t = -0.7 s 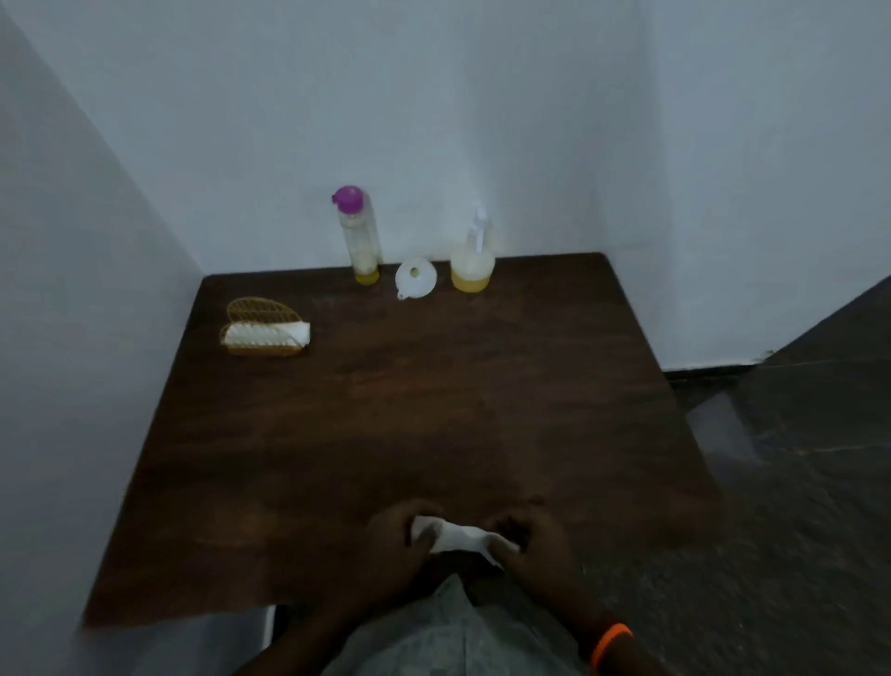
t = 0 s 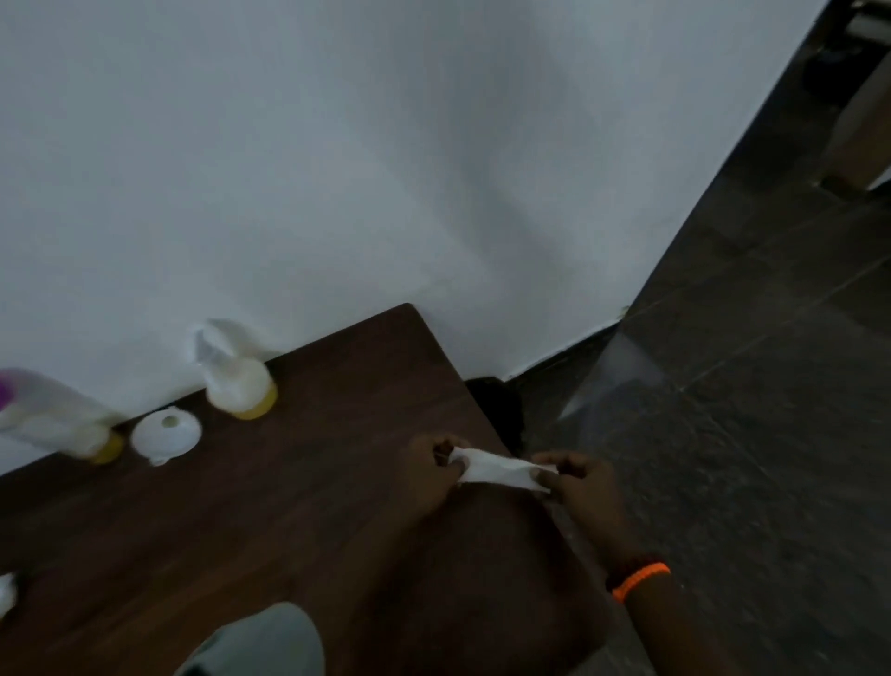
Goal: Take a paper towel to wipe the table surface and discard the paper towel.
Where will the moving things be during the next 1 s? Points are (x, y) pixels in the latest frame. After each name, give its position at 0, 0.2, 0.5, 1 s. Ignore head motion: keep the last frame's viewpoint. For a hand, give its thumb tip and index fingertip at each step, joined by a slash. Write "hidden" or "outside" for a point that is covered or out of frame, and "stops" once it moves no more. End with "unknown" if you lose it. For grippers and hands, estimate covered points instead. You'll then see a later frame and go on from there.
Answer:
white paper towel: (501, 471) (535, 407) (519, 383) (496, 396)
left hand: (465, 457)/(468, 445) (507, 392)/(512, 389) (492, 370)/(496, 369) (482, 359)/(475, 359)
right hand: (537, 475)/(535, 464) (563, 419)/(562, 411) (540, 394)/(542, 389) (512, 411)/(516, 409)

